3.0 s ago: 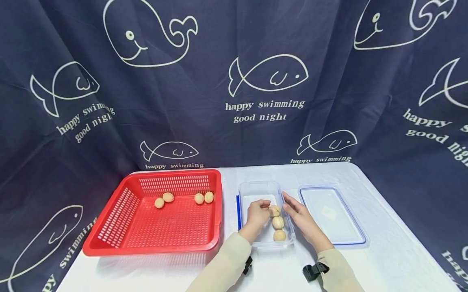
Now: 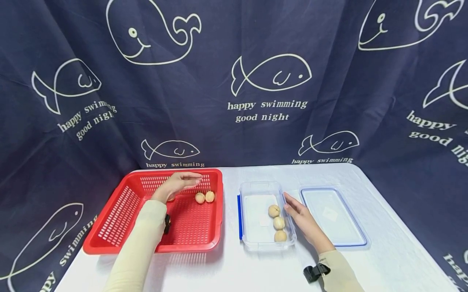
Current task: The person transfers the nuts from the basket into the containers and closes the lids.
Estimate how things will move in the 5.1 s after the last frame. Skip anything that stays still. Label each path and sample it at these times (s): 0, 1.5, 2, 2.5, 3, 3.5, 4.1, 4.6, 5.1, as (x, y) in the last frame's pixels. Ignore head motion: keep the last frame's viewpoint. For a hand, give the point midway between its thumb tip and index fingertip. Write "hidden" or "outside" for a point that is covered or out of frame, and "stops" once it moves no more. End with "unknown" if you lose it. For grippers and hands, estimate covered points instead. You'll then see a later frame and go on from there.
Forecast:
tan walnut: (200, 198) (199, 201) (199, 194) (204, 181) (215, 170) (231, 169) (258, 178) (272, 195) (272, 204)
left hand: (203, 179) (204, 199) (204, 191) (208, 178) (218, 167) (234, 166) (261, 175) (275, 192) (276, 201)

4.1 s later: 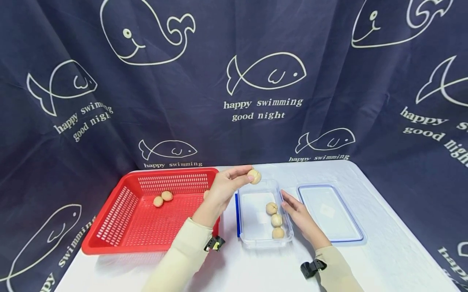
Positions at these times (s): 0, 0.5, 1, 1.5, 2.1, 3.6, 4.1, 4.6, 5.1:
tan walnut: (254, 176) (268, 192) (268, 202) (267, 196) (271, 197) stops
left hand: (257, 173) (271, 189) (273, 199) (270, 194) (268, 192) (240, 162) (215, 173) (209, 186) (211, 195)

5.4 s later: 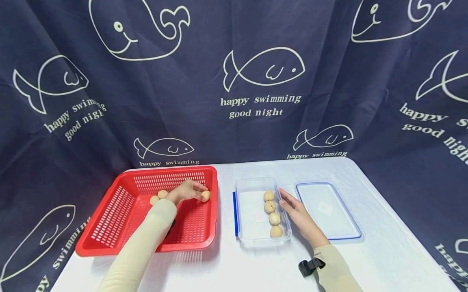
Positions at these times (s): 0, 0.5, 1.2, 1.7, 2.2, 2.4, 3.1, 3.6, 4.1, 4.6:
tan walnut: (205, 195) (204, 193) (205, 182) (211, 174) (231, 171) (243, 175) (267, 199) (268, 210) (263, 213) (263, 214)
left hand: (210, 196) (210, 194) (209, 181) (214, 173) (234, 170) (247, 175) (271, 199) (273, 210) (269, 213) (266, 214)

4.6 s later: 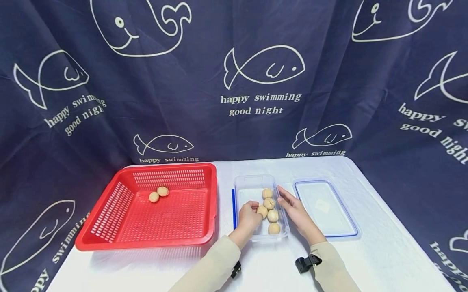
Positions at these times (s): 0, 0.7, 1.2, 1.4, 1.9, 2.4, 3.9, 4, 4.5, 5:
left hand: (264, 212) (267, 200) (261, 178) (251, 168) (222, 155) (199, 155) (165, 186) (166, 188) (168, 194) (171, 192)

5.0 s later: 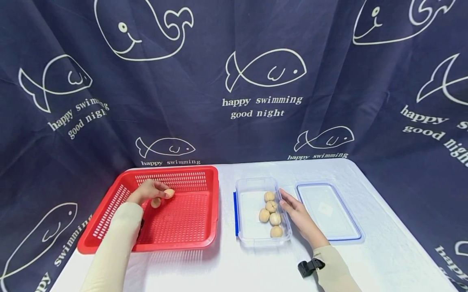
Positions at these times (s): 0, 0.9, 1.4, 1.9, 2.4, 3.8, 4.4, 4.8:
tan walnut: (169, 193) (185, 179) (205, 173) (233, 174) (254, 176) (262, 197) (259, 200) (260, 202)
left hand: (172, 194) (189, 179) (209, 174) (237, 174) (259, 176) (266, 197) (264, 199) (262, 201)

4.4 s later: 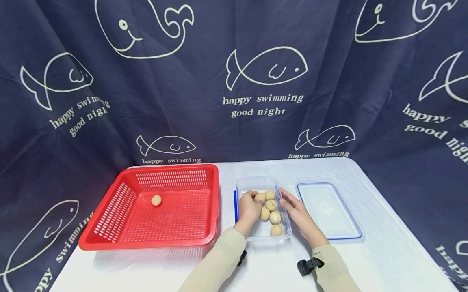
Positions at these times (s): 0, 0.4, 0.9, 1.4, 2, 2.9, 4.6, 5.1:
left hand: (264, 198) (263, 199) (262, 194) (266, 178) (240, 155) (198, 160) (160, 194) (162, 199)

